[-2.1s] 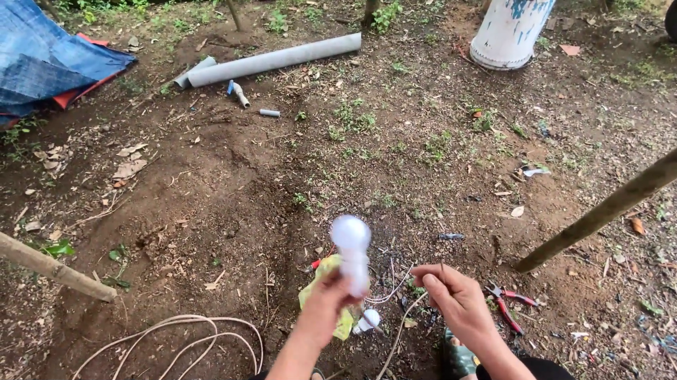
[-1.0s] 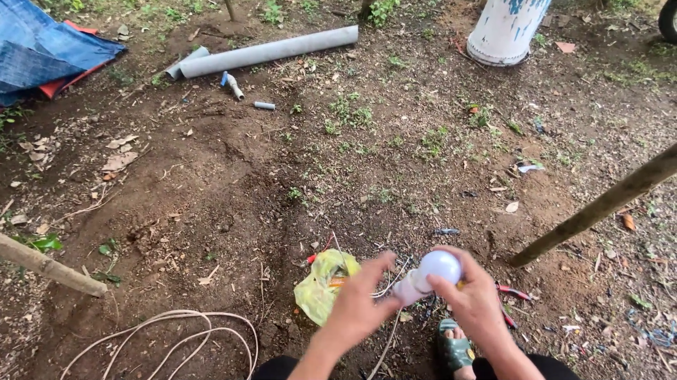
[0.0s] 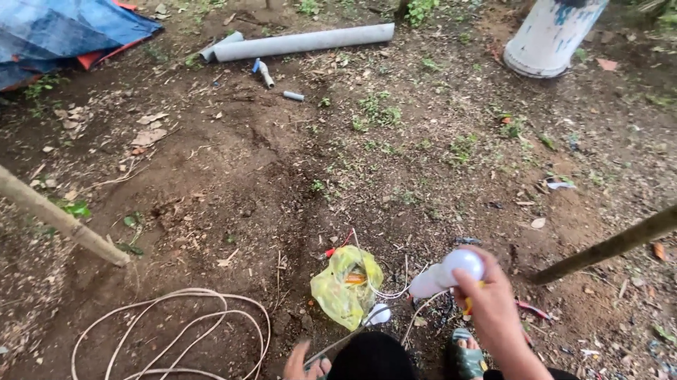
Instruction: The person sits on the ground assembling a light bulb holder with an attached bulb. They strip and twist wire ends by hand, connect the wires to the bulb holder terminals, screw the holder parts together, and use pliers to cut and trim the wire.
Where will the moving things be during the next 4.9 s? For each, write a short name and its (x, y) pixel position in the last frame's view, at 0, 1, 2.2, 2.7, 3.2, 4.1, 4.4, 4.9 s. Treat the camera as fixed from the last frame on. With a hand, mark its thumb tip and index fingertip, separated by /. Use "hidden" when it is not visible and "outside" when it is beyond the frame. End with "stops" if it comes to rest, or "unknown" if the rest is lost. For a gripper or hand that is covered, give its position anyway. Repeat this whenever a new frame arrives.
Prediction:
white light bulb in wired holder: (447, 274) (340, 274) (317, 252) stops
short white electrical wire: (382, 293) (382, 293) (382, 293) (364, 295) (381, 222) (352, 200) (381, 202) (335, 216)
small red connector: (330, 252) (330, 252) (330, 252) (330, 252) (329, 248) (399, 296) (405, 317) (420, 315)
yellow and red screwdriver: (468, 304) (512, 291) hidden hidden hidden hidden hidden hidden
left hand: (316, 361)/(309, 343) (340, 281)/(343, 280) (380, 258)/(377, 250) (357, 279)/(355, 278) (369, 231)/(371, 229) (370, 216)/(378, 196) (392, 235)/(402, 214) (340, 208)/(340, 193)
right hand: (457, 276)/(459, 249) (492, 283)/(500, 251) unknown

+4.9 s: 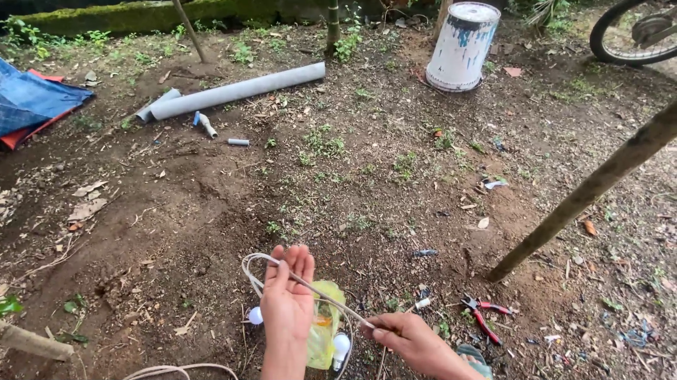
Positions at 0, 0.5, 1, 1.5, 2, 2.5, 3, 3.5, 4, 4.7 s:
short white electrical wire: (284, 268) (301, 243) (275, 246) (294, 250) (306, 253) (321, 262) (310, 258) (388, 354) (375, 302) (374, 332)
small red connector: (385, 354) (400, 348) (401, 342) (402, 337) (403, 335) (390, 340) (379, 332) (392, 335) (396, 330) (397, 329)
left hand: (285, 260)/(283, 245) (362, 286)/(372, 269) (364, 289)/(367, 274) (377, 307)/(373, 288) (385, 315)/(379, 305) (367, 294)/(364, 286) (351, 277)/(349, 271) (382, 298)/(379, 279) (378, 303)/(380, 301) (379, 311)/(384, 314)
right hand: (377, 335)/(365, 333) (391, 325)/(384, 325) (395, 322)/(390, 328) (397, 317)/(395, 327) (399, 316)/(397, 324) (388, 327)/(392, 331) (373, 308)/(377, 319) (398, 300)/(391, 309) (395, 308)/(388, 315) (393, 312)/(389, 321)

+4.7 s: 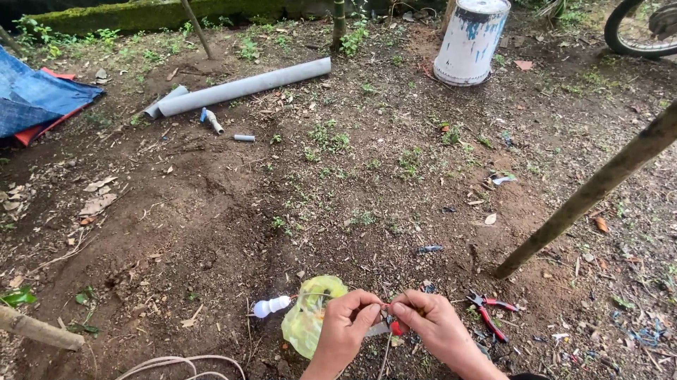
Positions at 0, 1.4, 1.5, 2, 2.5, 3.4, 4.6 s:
short white electrical wire: (374, 329) (369, 346) (368, 347) (364, 340) (341, 361) (399, 325) (389, 317)
small red connector: (398, 327) (414, 350) (413, 317) (385, 316) (326, 318) stops
left hand: (379, 309)/(384, 312) (347, 284)/(351, 273) (391, 314)/(391, 295) (372, 302)/(380, 303) (312, 314)/(301, 301) (397, 338)/(412, 336) (380, 331)/(394, 328)
right hand: (394, 310)/(390, 318) (416, 305)/(409, 316) (412, 304)/(406, 313) (392, 304)/(386, 285) (402, 308)/(397, 304) (411, 320)/(409, 331) (410, 311)/(409, 312)

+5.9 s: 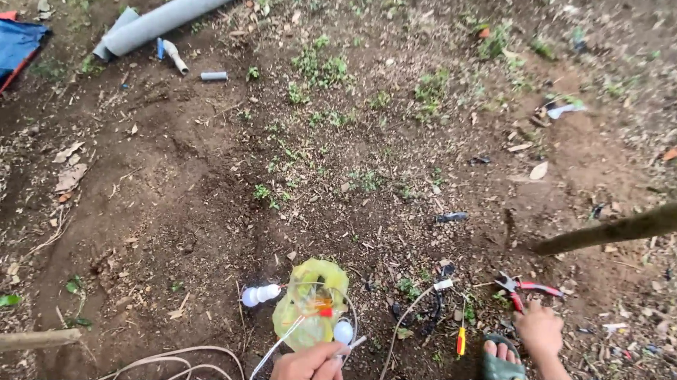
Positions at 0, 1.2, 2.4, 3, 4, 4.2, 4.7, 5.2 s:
short white electrical wire: (284, 338) (344, 362) outside outside outside outside outside outside
red-handled pliers: (517, 291) (521, 294) outside outside outside outside outside outside
left hand: (332, 365)/(344, 351) outside/(359, 366) outside outside outside outside outside outside
right hand: (517, 313)/(530, 311) (560, 339)/(544, 327) outside outside outside outside outside outside

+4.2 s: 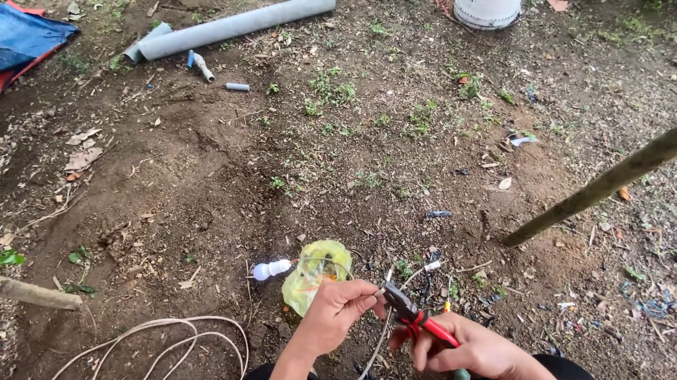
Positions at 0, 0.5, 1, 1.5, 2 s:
short white electrical wire: (380, 290) (379, 279) (383, 283) (381, 276) (401, 279)
red-handled pliers: (413, 316) (408, 307) (413, 308) (414, 295) (446, 267)
left hand: (378, 299)/(392, 298) (373, 290)/(379, 301) (374, 293)/(374, 308) (375, 285)/(382, 284) (393, 294)/(403, 298)
right hand: (435, 369)/(422, 374) (433, 355)/(395, 328) (424, 338)/(410, 335) (427, 314)/(418, 307) (432, 313)/(421, 289)

